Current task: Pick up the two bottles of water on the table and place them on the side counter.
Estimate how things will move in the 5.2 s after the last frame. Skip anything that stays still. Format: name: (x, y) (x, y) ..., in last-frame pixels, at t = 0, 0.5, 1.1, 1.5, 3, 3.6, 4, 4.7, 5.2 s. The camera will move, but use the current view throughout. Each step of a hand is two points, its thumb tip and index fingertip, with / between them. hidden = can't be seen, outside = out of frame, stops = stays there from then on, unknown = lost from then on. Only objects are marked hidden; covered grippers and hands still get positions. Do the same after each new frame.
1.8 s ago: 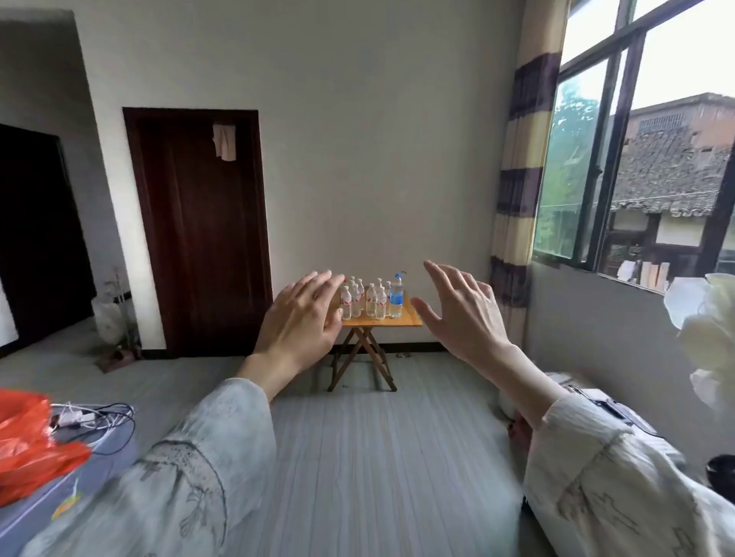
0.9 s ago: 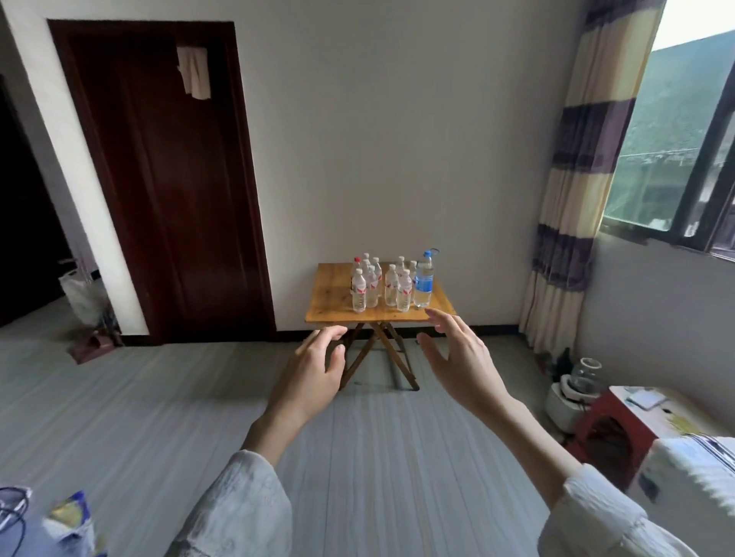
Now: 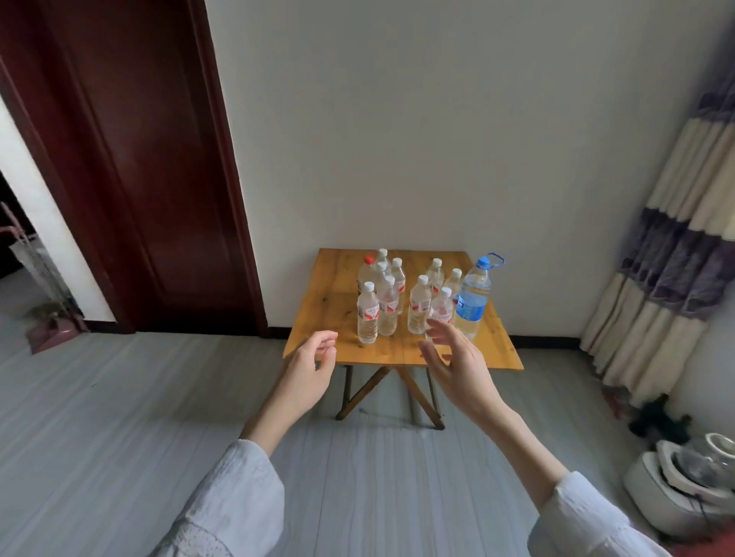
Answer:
small white-capped water bottle: (367, 316) (367, 316) (367, 316) (368, 312) outside hidden hidden hidden hidden
small white-capped water bottle: (387, 308) (387, 308) (387, 308) (388, 306) outside hidden hidden hidden hidden
left hand: (332, 345)/(340, 332) (353, 297)/(353, 291) (369, 294)/(364, 287) (372, 289)/(367, 285) (648, 542)/(657, 542) unknown
right hand: (419, 339)/(426, 315) (402, 285)/(409, 277) (394, 284)/(399, 279) (386, 284)/(390, 279) outside unknown

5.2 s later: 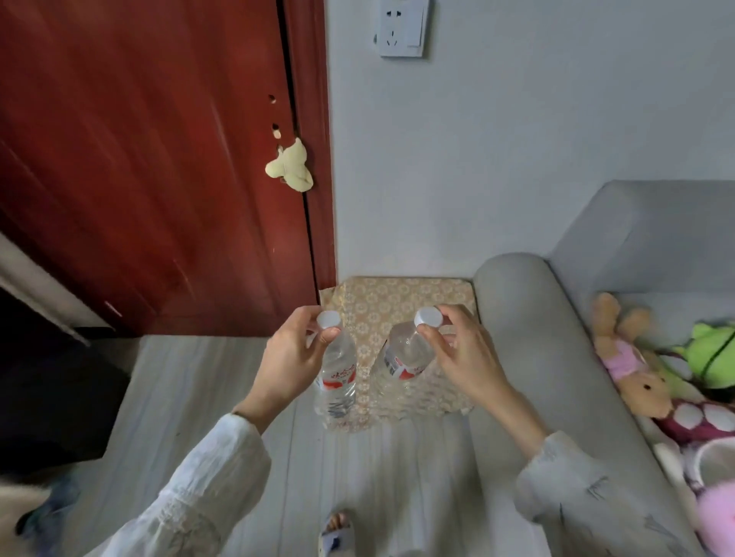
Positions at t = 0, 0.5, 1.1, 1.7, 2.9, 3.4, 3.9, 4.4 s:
small white-capped water bottle: (335, 366) (373, 240) (366, 229) (365, 226) (368, 230) hidden hidden hidden
small white-capped water bottle: (404, 354) (417, 245) (386, 231) (379, 228) (388, 223) hidden hidden hidden
left hand: (342, 322)/(325, 309) (364, 243)/(349, 245) (366, 238)/(352, 243) (367, 234)/(355, 239) (246, 352)/(240, 352) unknown
right hand: (419, 324)/(428, 312) (414, 241)/(424, 240) (385, 239)/(393, 239) (376, 238)/(384, 236) (279, 302)/(269, 304) unknown

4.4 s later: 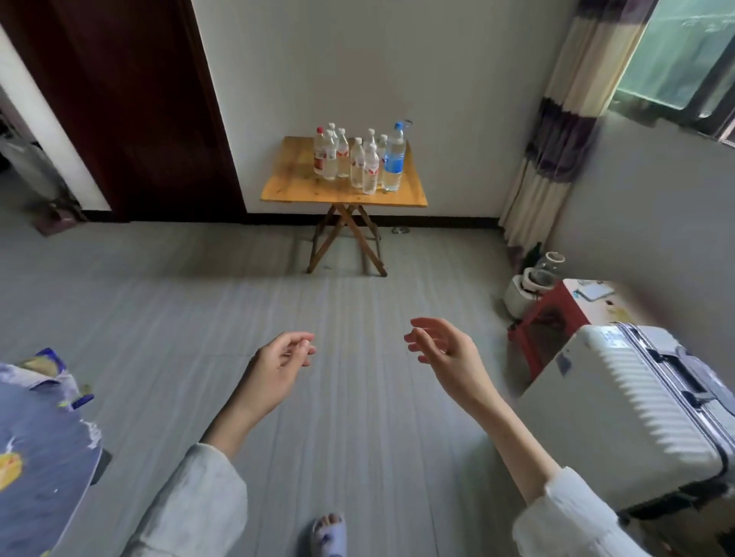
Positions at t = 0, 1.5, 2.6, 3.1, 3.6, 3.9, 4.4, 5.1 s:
small white-capped water bottle: (357, 164) (357, 164) (360, 162) (379, 170) (429, 200) (461, 243) (542, 422) outside
small white-capped water bottle: (370, 170) (370, 170) (371, 163) (393, 167) (436, 200) (455, 252) (508, 436) outside
left hand: (305, 343)/(315, 339) (346, 140)/(347, 140) (362, 147)/(361, 143) (382, 155)/(385, 150) (428, 183)/(435, 178) (464, 223)/(476, 217) (551, 400)/(580, 401) outside
right hand: (416, 329)/(408, 323) (377, 132)/(375, 133) (370, 152)/(375, 150) (395, 158)/(400, 157) (439, 192)/(449, 191) (461, 245)/(476, 247) (515, 435)/(538, 459) unknown

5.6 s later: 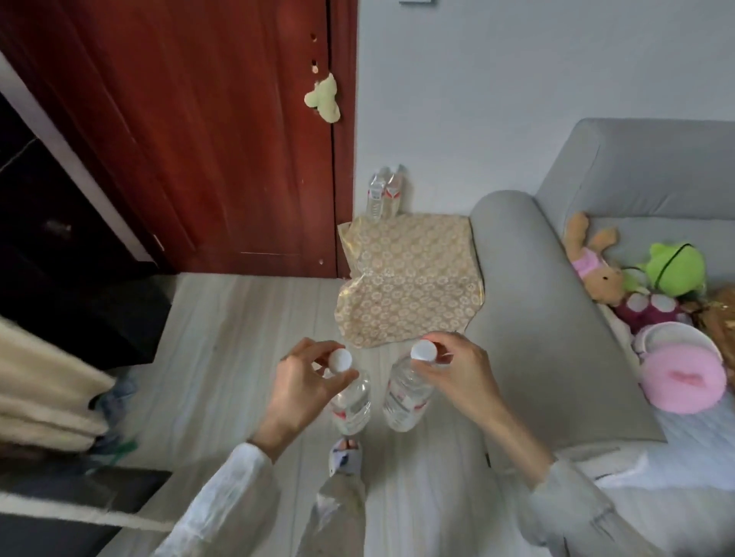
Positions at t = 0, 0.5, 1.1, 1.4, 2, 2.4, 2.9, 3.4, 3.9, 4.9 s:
small white-capped water bottle: (348, 394) (381, 241) (406, 189) (411, 188) (410, 189) (408, 188) (408, 188) hidden hidden hidden
small white-capped water bottle: (410, 388) (429, 210) (444, 150) (439, 155) (429, 163) (430, 156) (430, 138) hidden hidden hidden
left hand: (354, 372)/(347, 352) (386, 220)/(383, 207) (414, 171)/(408, 165) (416, 173)/(413, 167) (411, 176)/(411, 171) (417, 164)/(410, 159) (370, 179)/(366, 182) (335, 325)/(330, 324) outside unknown
right hand: (413, 367)/(418, 345) (433, 213)/(442, 204) (441, 163)/(449, 161) (435, 167)/(442, 163) (425, 174)/(432, 170) (426, 165)/(430, 165) (389, 156)/(386, 163) (331, 282)/(336, 279) outside unknown

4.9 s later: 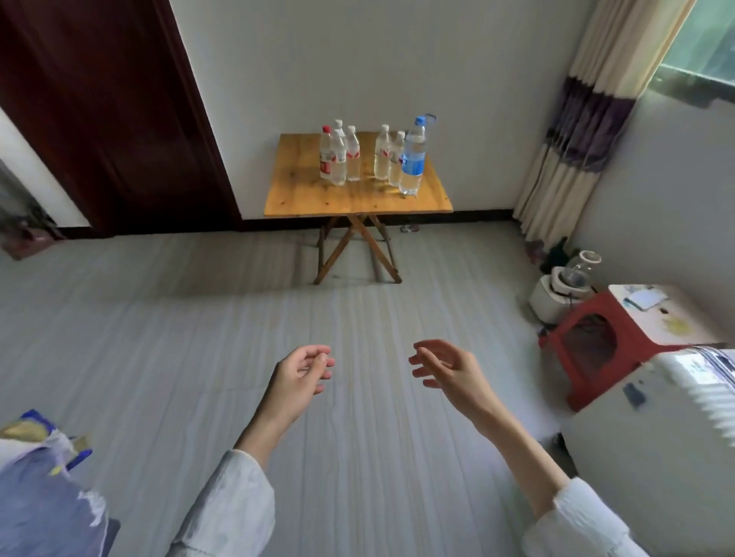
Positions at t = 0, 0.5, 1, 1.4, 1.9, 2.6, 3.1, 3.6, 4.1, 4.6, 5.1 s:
small white-capped water bottle: (338, 158) (338, 158) (338, 158) (338, 158) (338, 158) (338, 157) (348, 165) (400, 205) (444, 323) outside hidden
small white-capped water bottle: (353, 154) (353, 154) (353, 154) (353, 154) (353, 154) (353, 153) (369, 168) (412, 214) (433, 362) outside hidden
left hand: (322, 352)/(332, 350) (344, 220)/(350, 218) (346, 170)/(350, 169) (328, 143)/(331, 142) (339, 134)/(334, 127) (341, 140)/(338, 135) (352, 148)/(354, 142) (399, 191)/(410, 185) (448, 309)/(469, 308) outside unknown
right hand: (419, 349)/(410, 348) (404, 207)/(399, 210) (387, 156)/(384, 160) (363, 135)/(362, 140) (358, 127)/(360, 127) (351, 139)/(354, 136) (368, 147)/(377, 149) (411, 197)/(421, 198) (443, 342)/(455, 354) outside unknown

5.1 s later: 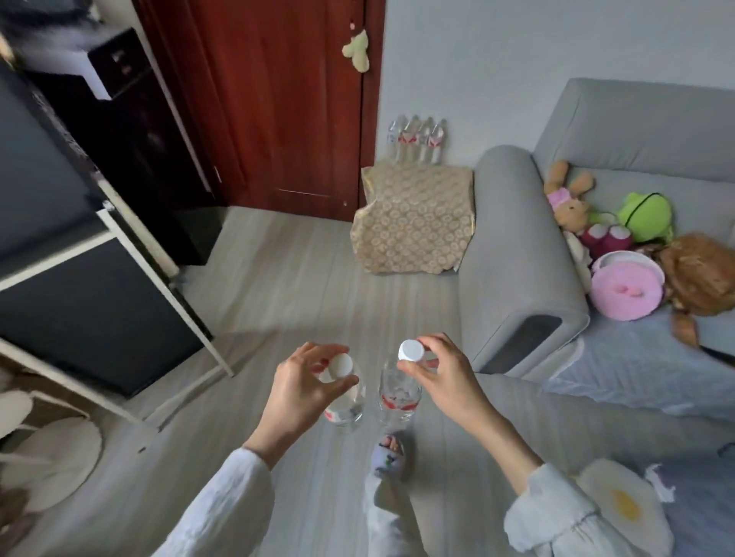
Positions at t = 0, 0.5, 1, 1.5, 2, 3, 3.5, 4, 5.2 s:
small white-capped water bottle: (342, 392) (401, 227) (417, 152) (435, 132) (445, 136) (450, 137) (448, 138) (448, 138) hidden
small white-capped water bottle: (402, 382) (436, 224) (442, 162) (461, 137) (466, 138) (461, 140) (462, 141) (462, 141) hidden
left hand: (355, 379)/(350, 351) (413, 208)/(411, 192) (425, 132)/(426, 120) (444, 112)/(443, 105) (453, 121)/(452, 117) (453, 124)/(453, 120) (446, 119)/(440, 118) (375, 148)/(368, 150) outside
right hand: (397, 361)/(408, 343) (437, 201)/(443, 193) (444, 137)/(449, 133) (464, 114)/(468, 114) (467, 122)/(469, 121) (463, 127)/(466, 125) (456, 117)/(456, 122) (387, 122)/(385, 129) outside

